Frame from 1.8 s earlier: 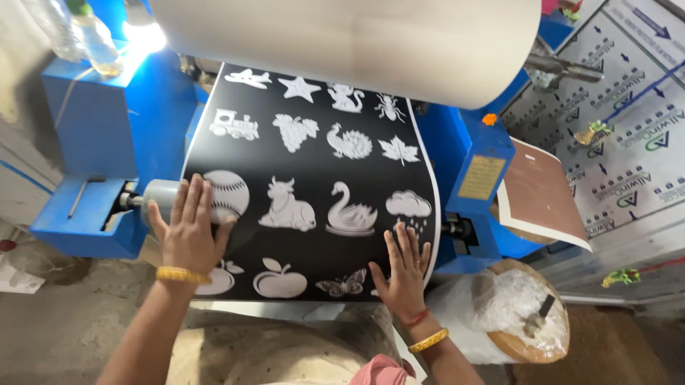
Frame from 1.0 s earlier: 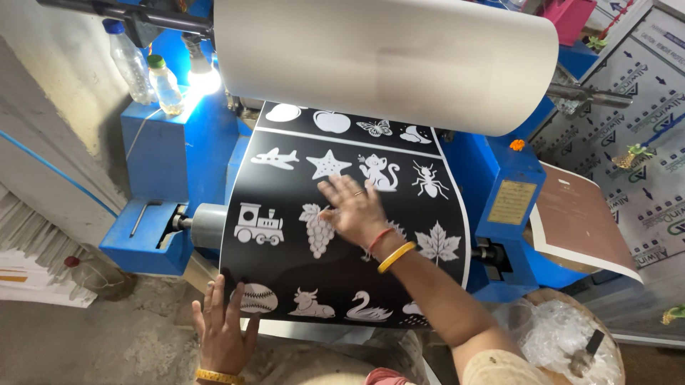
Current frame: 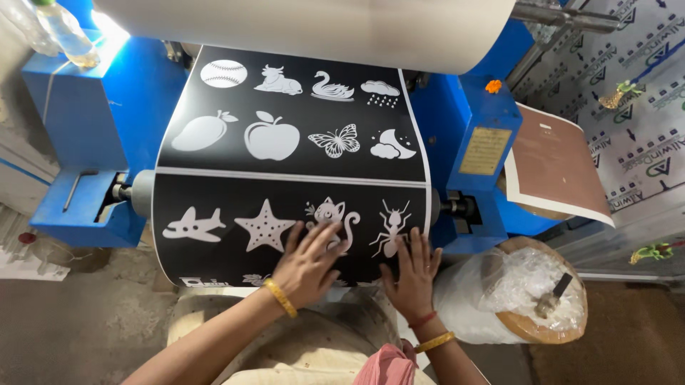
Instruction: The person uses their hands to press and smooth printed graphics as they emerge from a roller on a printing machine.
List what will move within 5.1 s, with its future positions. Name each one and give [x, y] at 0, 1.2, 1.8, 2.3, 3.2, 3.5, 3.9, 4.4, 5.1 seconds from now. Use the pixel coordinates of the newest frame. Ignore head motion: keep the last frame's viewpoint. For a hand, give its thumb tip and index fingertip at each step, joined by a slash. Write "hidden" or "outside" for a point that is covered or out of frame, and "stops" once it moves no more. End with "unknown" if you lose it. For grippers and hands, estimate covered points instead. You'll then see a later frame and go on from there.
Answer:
black sheet roll printed with white graphics: [293, 176] [303, 181] [300, 186] [297, 181] [296, 181] [299, 172] [298, 173] [309, 169] [299, 174]
left hand: [336, 272]/[344, 241] [215, 258]/[195, 229] [228, 305]/[215, 274] [242, 284]/[233, 254] [360, 218]/[361, 183] [284, 182]/[271, 147] [223, 246]/[193, 214] [227, 297]/[206, 269] [297, 261]/[303, 231]
right hand: [383, 265]/[400, 236] [359, 239]/[369, 207] [248, 214]/[249, 172] [361, 218]/[373, 186] [362, 295]/[367, 266] [360, 284]/[365, 255] [342, 231]/[352, 196] [272, 237]/[263, 205] [381, 219]/[394, 191]

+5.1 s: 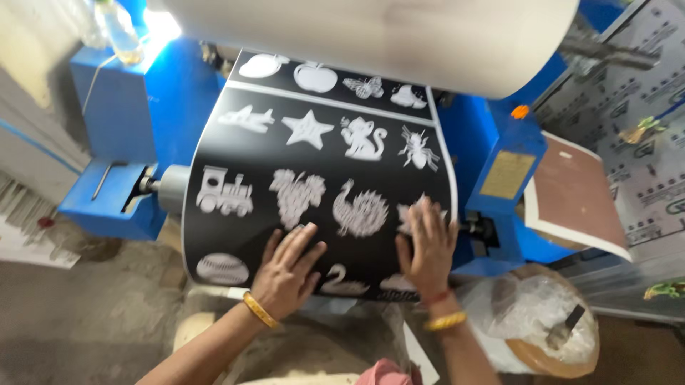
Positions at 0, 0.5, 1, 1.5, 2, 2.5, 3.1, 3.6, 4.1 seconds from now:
left hand: [314, 274]/[322, 244] [393, 240]/[398, 205] [255, 170]/[234, 143] [223, 267]/[201, 236] [229, 308]/[218, 281] [283, 296]/[287, 272] [379, 275]/[395, 248] [299, 202]/[292, 172] [217, 279]/[202, 250]
right hand: [400, 235]/[414, 208] [380, 299]/[394, 273] [375, 286]/[383, 259] [314, 256]/[316, 211] [282, 261]/[275, 216] [399, 187]/[417, 165] [408, 272]/[424, 245] [399, 289]/[416, 262] [332, 226]/[344, 186]

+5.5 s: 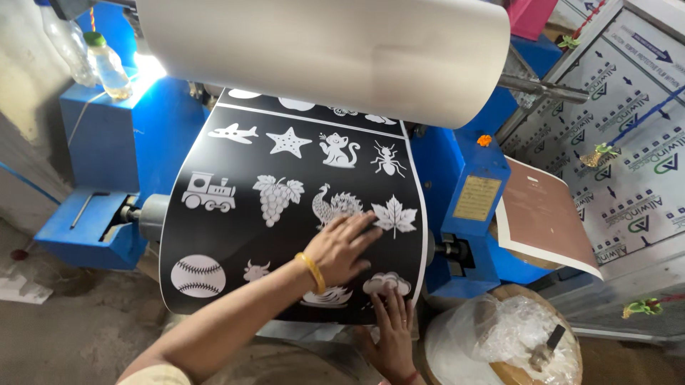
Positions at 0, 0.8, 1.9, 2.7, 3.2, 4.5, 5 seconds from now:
left hand: [368, 264]/[378, 228] [215, 277]/[198, 241] [273, 310]/[271, 282] [309, 248]/[309, 219] [198, 315]/[194, 289] [307, 287]/[313, 261] [359, 265]/[363, 226]
right hand: [359, 326]/[377, 292] [320, 295]/[327, 257] [388, 255]/[405, 224] [379, 305]/[397, 271] [301, 292]/[301, 252] [367, 308]/[386, 276] [358, 318]/[370, 285]

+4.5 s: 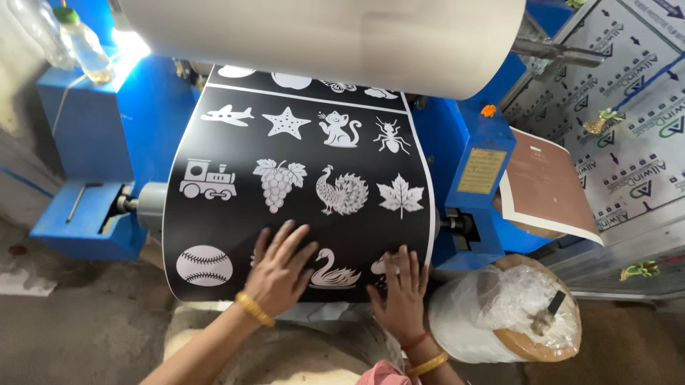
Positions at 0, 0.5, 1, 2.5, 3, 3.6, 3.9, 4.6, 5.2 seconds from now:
left hand: [309, 269]/[313, 243] [360, 244]/[362, 205] [213, 241]/[196, 208] [386, 276]/[402, 245] [262, 181]/[235, 152] [229, 308]/[205, 277] [227, 314]/[203, 283] [290, 259]/[278, 222] [356, 228]/[347, 181]
right hand: [370, 286]/[388, 253] [361, 296]/[371, 263] [324, 286]/[321, 253] [402, 272]/[430, 241] [388, 272]/[408, 239] [278, 241]/[284, 191] [283, 209]/[294, 166] [404, 268]/[427, 240] [377, 287]/[394, 257]

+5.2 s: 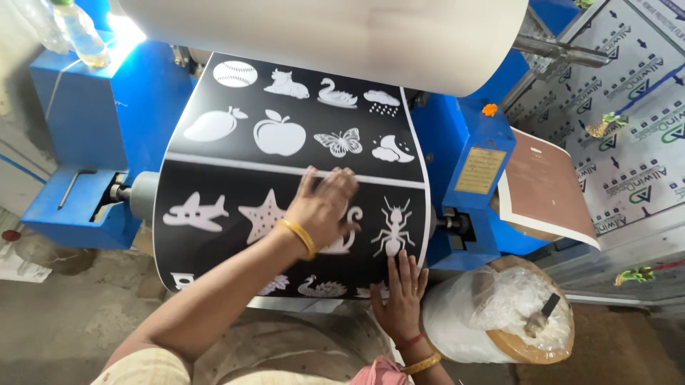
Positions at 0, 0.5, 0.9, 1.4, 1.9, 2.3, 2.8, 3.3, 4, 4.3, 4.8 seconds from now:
black sheet roll printed with white graphics: [294, 182] [302, 188] [304, 184] [299, 186] [295, 179] [289, 189] [296, 174] [294, 196] [288, 188] [290, 197] [281, 190]
left hand: [357, 226]/[351, 178] [221, 232]/[186, 187] [211, 296]/[181, 262] [226, 291]/[200, 256] [265, 257]/[255, 217] [373, 293]/[393, 259] [270, 176]/[255, 138] [214, 294]/[191, 264] [231, 294]/[216, 261] [240, 277]/[231, 243] [365, 290]/[386, 258]
right hand: [374, 287]/[393, 258] [365, 256]/[390, 224] [252, 261]/[257, 214] [324, 200]/[344, 162] [397, 255]/[432, 229] [389, 283]/[430, 259] [385, 264]/[411, 235] [290, 281]/[287, 245] [334, 187]/[348, 156] [392, 245]/[413, 219] [388, 284]/[418, 257]

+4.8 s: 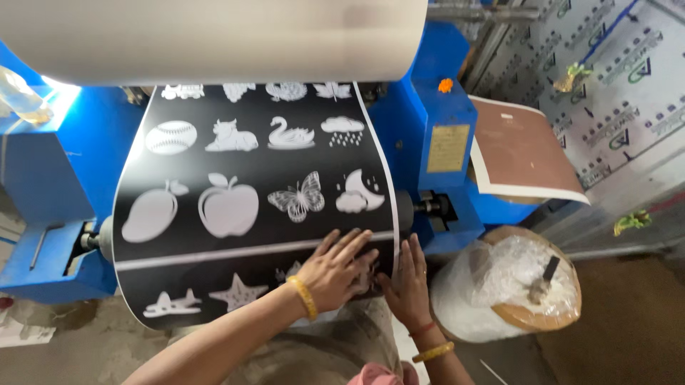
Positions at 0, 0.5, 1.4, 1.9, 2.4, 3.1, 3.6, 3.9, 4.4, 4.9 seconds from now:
black sheet roll printed with white graphics: [257, 203] [264, 192] [276, 198] [275, 198] [268, 193] [273, 193] [278, 205] [273, 213] [272, 201] [277, 205]
left hand: [359, 285]/[373, 249] [278, 173]/[262, 144] [208, 321]/[183, 295] [227, 309]/[208, 280] [241, 295]/[223, 266] [242, 286]/[227, 257] [237, 287]/[220, 261] [218, 277]/[193, 250] [370, 276]/[374, 234] [235, 206]/[205, 174]
right hand: [383, 274]/[406, 241] [384, 267]/[408, 234] [224, 237]/[223, 190] [295, 219]/[300, 180] [355, 244]/[367, 208] [372, 253]/[385, 219] [375, 253]/[389, 217] [384, 252]/[414, 214] [385, 261]/[426, 222] [384, 247]/[410, 211]

